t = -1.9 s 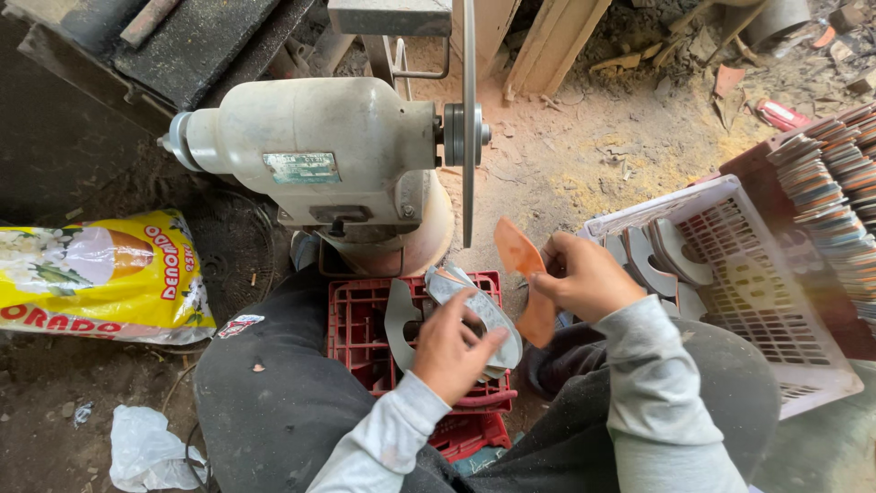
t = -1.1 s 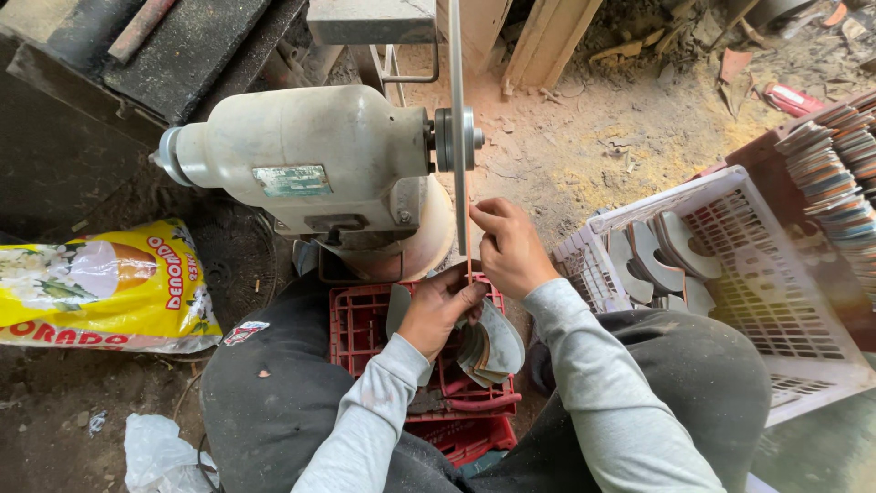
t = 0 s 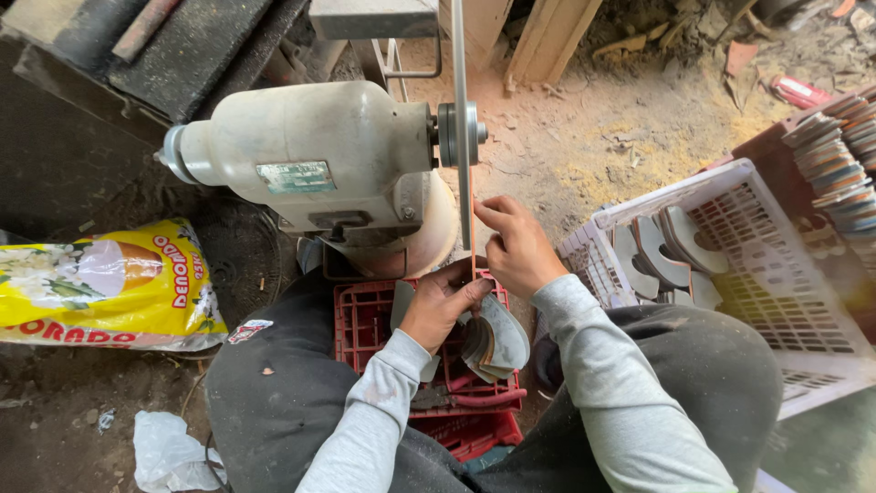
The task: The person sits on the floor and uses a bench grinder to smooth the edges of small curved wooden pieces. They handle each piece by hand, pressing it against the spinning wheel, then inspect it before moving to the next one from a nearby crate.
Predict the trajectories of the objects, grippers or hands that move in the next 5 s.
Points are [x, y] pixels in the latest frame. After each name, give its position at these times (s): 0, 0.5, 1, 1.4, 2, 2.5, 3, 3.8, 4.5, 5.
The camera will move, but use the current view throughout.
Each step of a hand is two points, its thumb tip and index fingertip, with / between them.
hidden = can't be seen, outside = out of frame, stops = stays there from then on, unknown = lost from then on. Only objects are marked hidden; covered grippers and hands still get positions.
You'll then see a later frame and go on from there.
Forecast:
orange curved wooden piece: [474, 246] [512, 300] [487, 314] [505, 325] stops
gray curved wooden piece: [401, 311] [401, 311] [406, 324] [395, 323] [469, 330] [476, 255] [475, 251] stops
left hand: [488, 283]/[493, 272] [523, 378]/[500, 338] [414, 310]/[391, 286] [396, 314]/[378, 293] [438, 332]/[418, 297] [486, 302]/[491, 296] [485, 298]/[490, 295] [486, 292]/[489, 284] [486, 289]/[490, 292] [481, 297]/[488, 298]
right hand: [498, 236]/[473, 201] [523, 294]/[511, 274] [491, 292]/[487, 279] [509, 299]/[516, 294] [506, 295]/[499, 270] [497, 233]/[481, 213] [499, 238]/[473, 212] [500, 232]/[477, 205] [496, 234]/[476, 204] [494, 240]/[470, 214]

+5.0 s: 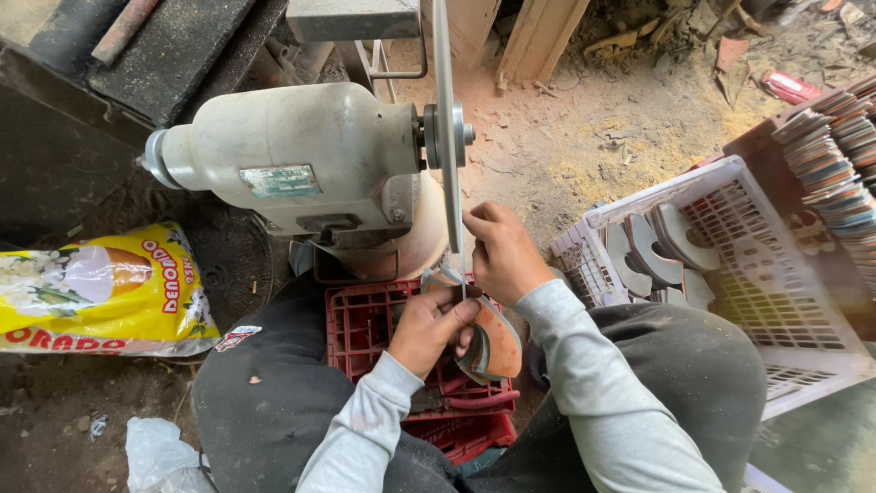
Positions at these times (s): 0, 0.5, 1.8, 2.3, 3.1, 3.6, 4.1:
gray curved wooden piece: [463, 256] [477, 250] [510, 316] [474, 257] [463, 270] [461, 258] [462, 282]
left hand: [473, 304]/[481, 305] [485, 310]/[490, 306] [517, 375]/[487, 320] [494, 323]/[477, 274] [486, 328]/[476, 292] [478, 291]/[477, 267] [485, 334]/[467, 285]
right hand: [485, 246]/[460, 219] [498, 245]/[482, 220] [537, 310]/[517, 275] [486, 249]/[474, 219] [494, 269]/[467, 248] [484, 236]/[463, 218] [493, 274]/[469, 263]

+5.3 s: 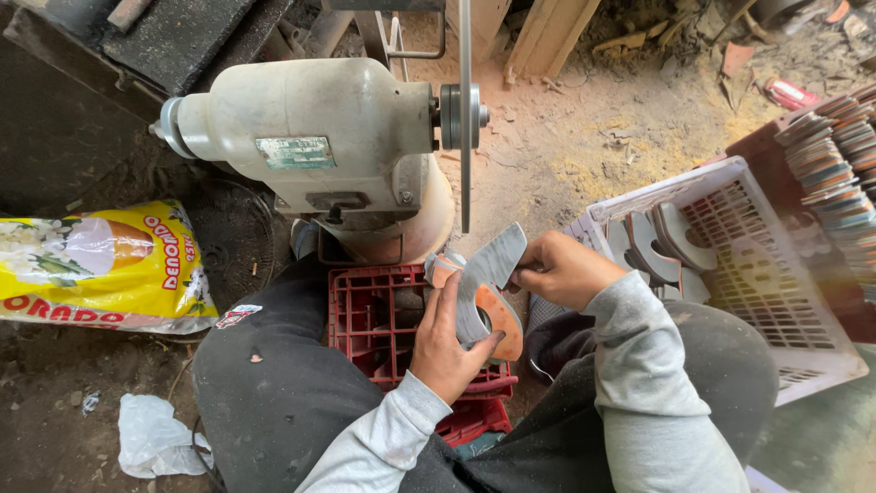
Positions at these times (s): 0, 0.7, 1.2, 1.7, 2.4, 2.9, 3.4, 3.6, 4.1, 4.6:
gray curved wooden piece: [486, 273] [475, 253] [495, 308] [506, 246] [477, 234] [514, 256] [491, 243] [479, 234] [476, 247] [503, 299]
left hand: [498, 338]/[456, 271] [492, 317]/[481, 271] [478, 346]/[471, 283] [517, 306]/[507, 280] [490, 267]/[496, 265] [488, 317]/[472, 275] [496, 305]/[496, 282] [490, 269]/[496, 271] [483, 287]/[489, 291] [488, 356]/[470, 318]
right hand: [517, 283]/[508, 280] [514, 239]/[484, 230] [515, 305]/[504, 293] [506, 256]/[525, 250] [499, 216]/[478, 186] [546, 265]/[513, 247] [507, 232]/[495, 207] [503, 217]/[480, 181] [504, 238]/[480, 197] [543, 292]/[519, 277]

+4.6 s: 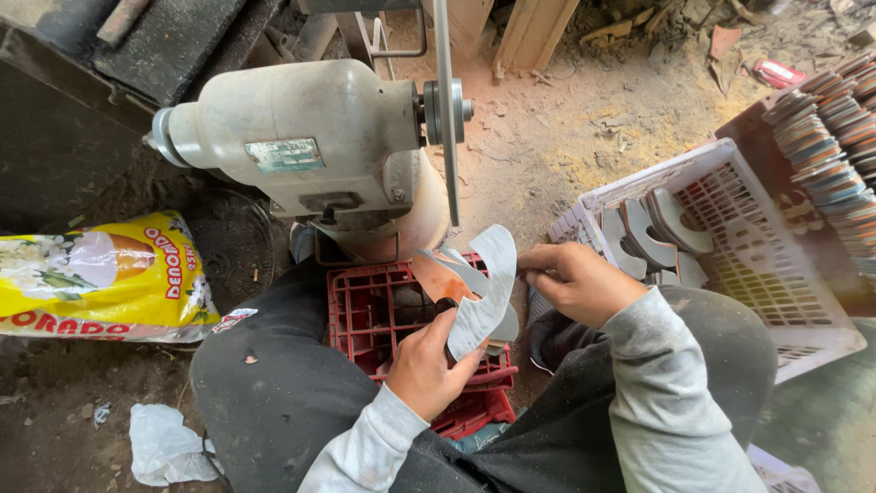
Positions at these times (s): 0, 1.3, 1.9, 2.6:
orange curved wooden piece: [446, 283] [446, 283] [446, 283] [439, 315]
gray curved wooden piece: [494, 292] [492, 331] [462, 287] [456, 286]
stack of curved wooden pieces: [498, 322] [498, 322] [498, 322] [478, 321]
left hand: [481, 349]/[462, 312] [465, 384]/[472, 357] [441, 306]/[456, 313] [452, 300]/[449, 301]
right hand: [533, 283]/[510, 269] [529, 316]/[505, 274] [484, 298]/[493, 284] [460, 305]/[475, 279]

